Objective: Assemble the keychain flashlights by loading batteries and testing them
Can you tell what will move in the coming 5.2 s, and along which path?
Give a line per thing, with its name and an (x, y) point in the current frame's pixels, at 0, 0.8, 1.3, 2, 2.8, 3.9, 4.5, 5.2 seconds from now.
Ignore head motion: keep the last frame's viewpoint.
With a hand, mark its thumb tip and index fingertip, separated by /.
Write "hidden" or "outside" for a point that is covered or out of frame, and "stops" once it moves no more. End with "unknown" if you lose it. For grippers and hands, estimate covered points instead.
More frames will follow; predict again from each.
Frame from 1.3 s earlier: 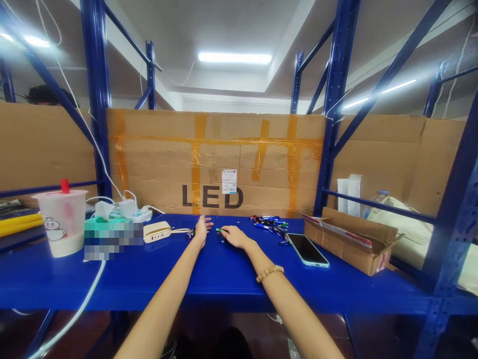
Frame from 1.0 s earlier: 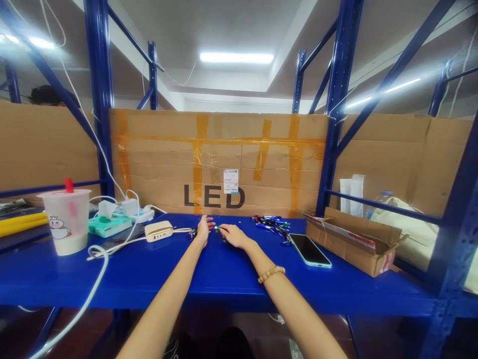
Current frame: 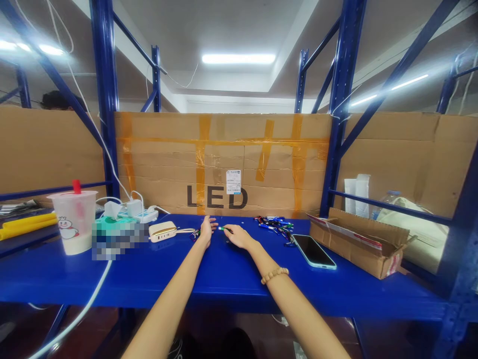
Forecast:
green keychain flashlight: (225, 229) (224, 233) (226, 227) (212, 228) hidden (199, 231) stops
left hand: (208, 213)/(216, 220) (211, 214)/(218, 220) (225, 228)/(226, 228) (208, 229)/(209, 226) (220, 229)/(221, 230) stops
right hand: (225, 230)/(220, 232) (224, 228)/(222, 236) (230, 230)/(224, 225) (261, 226)/(277, 225) (264, 229)/(278, 222) unknown

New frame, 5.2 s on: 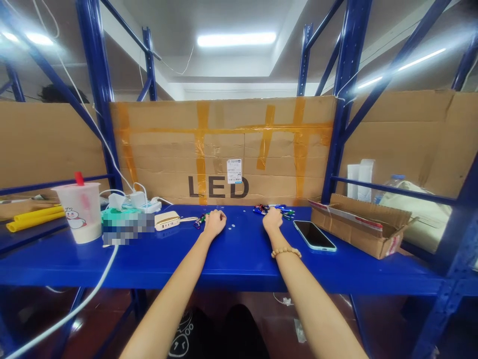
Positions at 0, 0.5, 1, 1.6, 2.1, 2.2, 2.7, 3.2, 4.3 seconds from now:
black keychain flashlight: hidden (238, 203) (226, 213) (226, 214) (227, 210) (228, 210) (231, 210) (230, 212) (232, 215)
left hand: (223, 217)/(226, 220) (223, 217)/(226, 207) (225, 216)/(225, 213) (222, 216)/(224, 214) (221, 206)/(223, 214) (222, 206)/(224, 212) (224, 205)/(226, 211) (211, 200)/(222, 208) (206, 202)/(217, 207)
right hand: (266, 211)/(269, 208) (247, 207)/(234, 204) (233, 215)/(224, 210) (229, 212)/(228, 217) (230, 210)/(228, 209) (230, 211)/(228, 209) (229, 211)/(227, 212) (230, 210)/(227, 215) (225, 212)/(230, 224)

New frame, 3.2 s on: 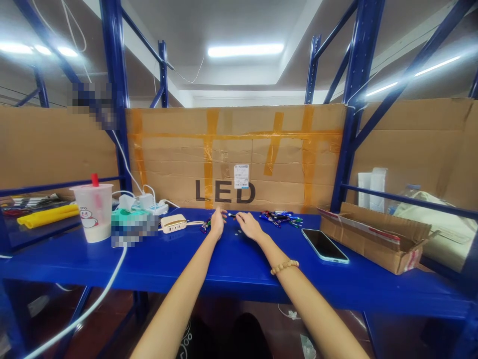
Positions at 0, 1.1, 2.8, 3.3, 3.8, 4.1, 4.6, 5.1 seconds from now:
left hand: (218, 204)/(228, 213) (213, 207)/(223, 212) (231, 212)/(234, 220) (226, 211)/(227, 224) (229, 212)/(229, 225) stops
right hand: (237, 216)/(233, 221) (232, 217)/(236, 230) (236, 211)/(231, 213) (229, 219)/(228, 213) (232, 216)/(231, 219) (234, 212)/(234, 214) (234, 220)/(235, 219) (238, 221)/(236, 221)

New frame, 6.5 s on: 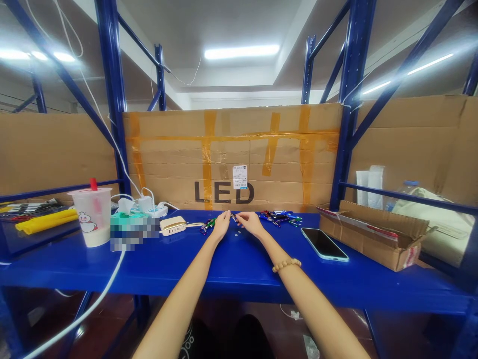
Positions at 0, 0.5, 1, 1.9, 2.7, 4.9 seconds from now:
black keychain flashlight: (229, 218) (229, 218) (228, 219) (231, 224) (230, 223) (241, 224)
left hand: (230, 210)/(231, 219) (228, 214)/(231, 217) (227, 209)/(231, 214) (240, 226)/(237, 217) (240, 224)/(235, 215) (247, 216)/(241, 216)
right hand: (235, 217)/(233, 219) (236, 214)/(235, 217) (238, 212)/(237, 214) (243, 220)/(243, 221) (251, 220)/(246, 217) unknown

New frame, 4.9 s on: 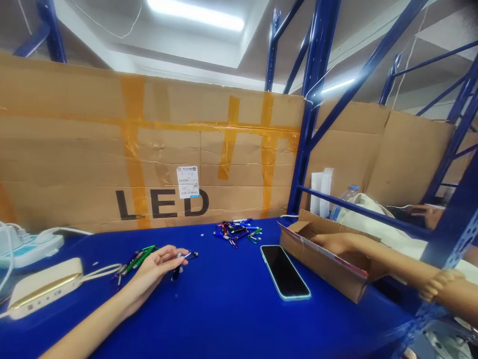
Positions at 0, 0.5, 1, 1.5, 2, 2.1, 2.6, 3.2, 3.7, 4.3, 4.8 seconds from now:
small long cardboard box: (330, 255) (330, 255) (331, 259) (333, 263) (332, 268) (332, 268) (331, 265) stops
left hand: (185, 258)/(178, 255) (182, 261)/(172, 266) (185, 275)/(187, 277) (300, 276)/(307, 262) (308, 269)/(306, 265) (307, 268)/(306, 265) (306, 267)/(307, 263) (305, 267)/(306, 262) (307, 270)/(307, 264) stops

